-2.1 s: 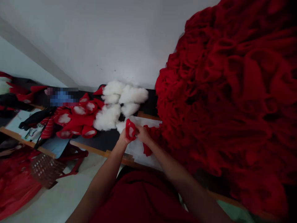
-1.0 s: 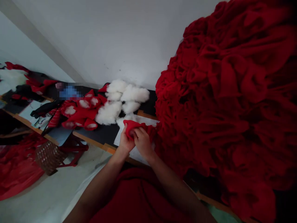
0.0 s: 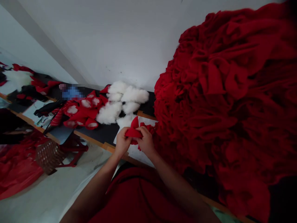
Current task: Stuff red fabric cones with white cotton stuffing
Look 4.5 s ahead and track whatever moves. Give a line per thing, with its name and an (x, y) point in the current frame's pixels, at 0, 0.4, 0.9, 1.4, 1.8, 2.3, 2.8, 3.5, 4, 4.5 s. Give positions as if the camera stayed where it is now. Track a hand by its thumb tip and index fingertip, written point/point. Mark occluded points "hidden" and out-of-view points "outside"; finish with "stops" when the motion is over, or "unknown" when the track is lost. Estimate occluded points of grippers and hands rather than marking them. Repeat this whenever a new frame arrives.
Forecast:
left hand: (130, 136)/(133, 130) (131, 135)/(132, 128) (131, 133)/(132, 128) (131, 135)/(132, 134) (133, 134)/(134, 126) (126, 124)/(131, 122) (132, 123)/(134, 122) (132, 124)/(132, 120) (129, 123)/(133, 120) (130, 126)/(132, 120)
right hand: (139, 135)/(135, 130) (142, 133)/(139, 126) (142, 134)/(137, 129) (145, 132)/(144, 130) (141, 133)/(140, 127) (139, 129)/(140, 125) (136, 135)/(131, 128) (137, 134)/(135, 127) (131, 139)/(126, 132) unknown

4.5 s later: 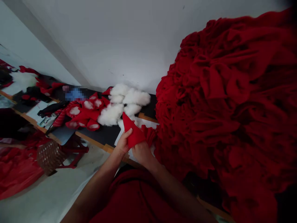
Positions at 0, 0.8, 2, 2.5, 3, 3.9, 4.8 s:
red fabric cone: (133, 133) (128, 131) (124, 131) (114, 132) (121, 129) (135, 121) (144, 131)
tuft of white cotton: hidden hidden hidden hidden (137, 122) (134, 124) (143, 136)
left hand: (132, 128)/(133, 122) (125, 126)/(130, 122) (118, 126)/(124, 126) (107, 126)/(113, 126) unknown

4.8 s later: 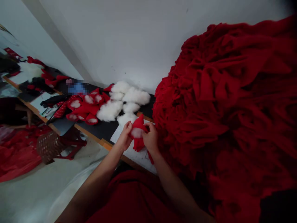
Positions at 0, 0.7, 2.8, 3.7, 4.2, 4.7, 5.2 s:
red fabric cone: (138, 128) (133, 127) (123, 120) (124, 122) (123, 121) (117, 120) (123, 133)
left hand: (133, 124)/(135, 123) (129, 134)/(128, 127) (129, 124)/(127, 116) (126, 120)/(128, 115) (122, 115)/(128, 115) (118, 115)/(126, 114) (130, 132)/(133, 132)

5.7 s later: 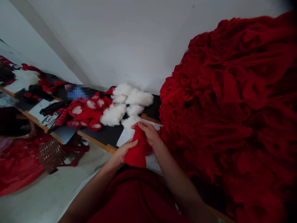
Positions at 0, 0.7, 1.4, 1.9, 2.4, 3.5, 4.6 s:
red fabric cone: (136, 149) (129, 136) (130, 134) (117, 106) (110, 90) (108, 98) (108, 98)
red fabric cone: hidden hidden hidden (147, 134) (147, 134) (140, 147) (130, 141)
left hand: (136, 139)/(141, 141) (123, 126)/(132, 128) (126, 128)/(133, 131) unknown
right hand: (139, 123)/(137, 124) (137, 148)/(137, 139) (130, 141)/(126, 140) (136, 139)/(133, 137) (139, 137)/(139, 135) (137, 147)/(141, 143) (135, 142)/(137, 140)

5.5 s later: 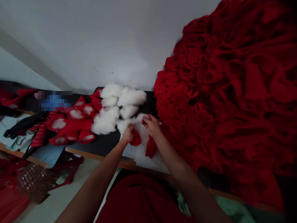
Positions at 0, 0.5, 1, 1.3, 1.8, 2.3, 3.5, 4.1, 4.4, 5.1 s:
red fabric cone: (135, 138) (140, 133) (148, 134) (140, 138) (143, 139) (141, 141) (141, 144) (135, 141) (137, 140) (138, 140)
tuft of white cotton: (139, 118) (145, 138) hidden hidden hidden hidden hidden hidden hidden hidden
left hand: (133, 133)/(136, 132) (140, 136)/(142, 132) (149, 146)/(148, 139) (138, 133)/(137, 131) (145, 138)/(143, 133) (134, 134)/(139, 133) (130, 137)/(135, 133) (129, 140)/(132, 130) (133, 140)/(136, 130) (139, 140)/(141, 129)
right hand: (142, 119)/(142, 119) (147, 142)/(142, 139) (150, 147)/(143, 140) (146, 153)/(137, 142) unknown

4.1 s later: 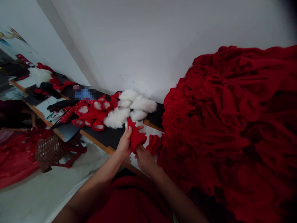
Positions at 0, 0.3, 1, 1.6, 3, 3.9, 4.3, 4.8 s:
red fabric cone: (135, 137) (137, 137) (139, 137) (138, 140) (139, 141) (138, 143) (139, 143) (140, 141)
left hand: (132, 127)/(136, 123) (134, 128)/(139, 124) (138, 127)/(142, 123) (140, 131)/(139, 125) (139, 132)/(142, 130) (140, 134)/(141, 129) (136, 129)/(138, 129) (134, 128)/(138, 129)
right hand: (136, 151)/(130, 140) (138, 149)/(131, 140) (140, 150)/(133, 147) (137, 150)/(132, 143) (135, 153)/(130, 144) (135, 155)/(129, 147) (136, 156)/(134, 141) (144, 144)/(142, 136)

